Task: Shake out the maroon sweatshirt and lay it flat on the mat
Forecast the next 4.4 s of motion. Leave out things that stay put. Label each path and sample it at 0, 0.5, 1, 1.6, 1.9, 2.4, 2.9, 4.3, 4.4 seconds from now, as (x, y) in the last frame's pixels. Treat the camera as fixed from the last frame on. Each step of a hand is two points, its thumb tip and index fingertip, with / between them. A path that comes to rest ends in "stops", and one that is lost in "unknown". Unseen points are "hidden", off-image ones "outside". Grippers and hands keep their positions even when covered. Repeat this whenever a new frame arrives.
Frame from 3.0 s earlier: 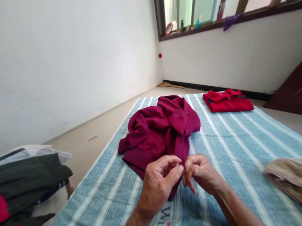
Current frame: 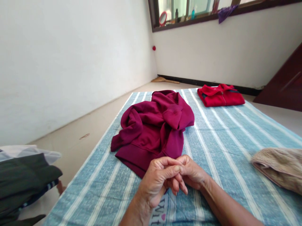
left hand: (181, 169)/(182, 169) (178, 164)/(179, 168) (177, 163)/(179, 168) (177, 164)/(178, 169) (177, 165)/(179, 169) (178, 167)/(181, 169) (175, 164)/(177, 164) (93, 143)/(96, 141) (85, 143)/(88, 141)
right hand: (179, 168)/(177, 184) (175, 166)/(176, 178) (176, 166)/(177, 177) (176, 166)/(176, 176) (176, 166)/(175, 176) (176, 165)/(177, 175) (172, 163)/(174, 173) (170, 173)/(178, 184) unknown

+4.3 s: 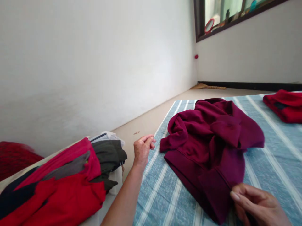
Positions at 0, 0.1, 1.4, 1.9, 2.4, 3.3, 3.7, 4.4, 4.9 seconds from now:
maroon sweatshirt: (211, 148) (211, 148) (211, 148) (211, 148) (211, 148) (208, 136) (209, 132) (209, 129) (209, 128)
left hand: (154, 138)/(154, 136) (148, 136)/(148, 135) (141, 137)/(142, 138) (155, 141)/(155, 140) (178, 137)/(173, 130) (163, 131)/(162, 135) (156, 135)/(154, 135) unknown

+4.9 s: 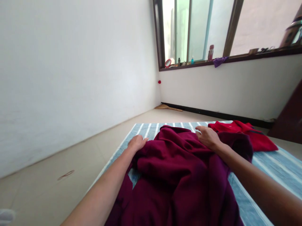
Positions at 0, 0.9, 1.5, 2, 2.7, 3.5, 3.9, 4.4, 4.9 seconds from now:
maroon sweatshirt: (176, 175) (170, 166) (166, 170) (165, 184) (186, 195) (176, 212) (176, 208) (175, 203) (178, 206)
left hand: (148, 138)/(144, 144) (143, 128)/(143, 127) (135, 153)/(134, 153) (121, 221)/(121, 216) outside/(110, 210) outside outside unknown
right hand: (197, 132)/(195, 130) (200, 122)/(199, 121) (186, 151)/(182, 151) (203, 196)/(199, 202) outside outside outside outside outside

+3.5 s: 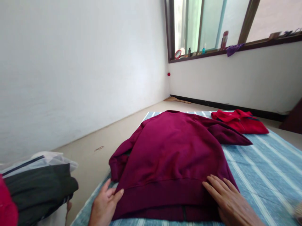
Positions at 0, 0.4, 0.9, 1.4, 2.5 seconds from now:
right hand: (225, 202)/(203, 184) (254, 210)/(229, 182) outside/(238, 200) outside/(243, 207) (206, 219)/(196, 212)

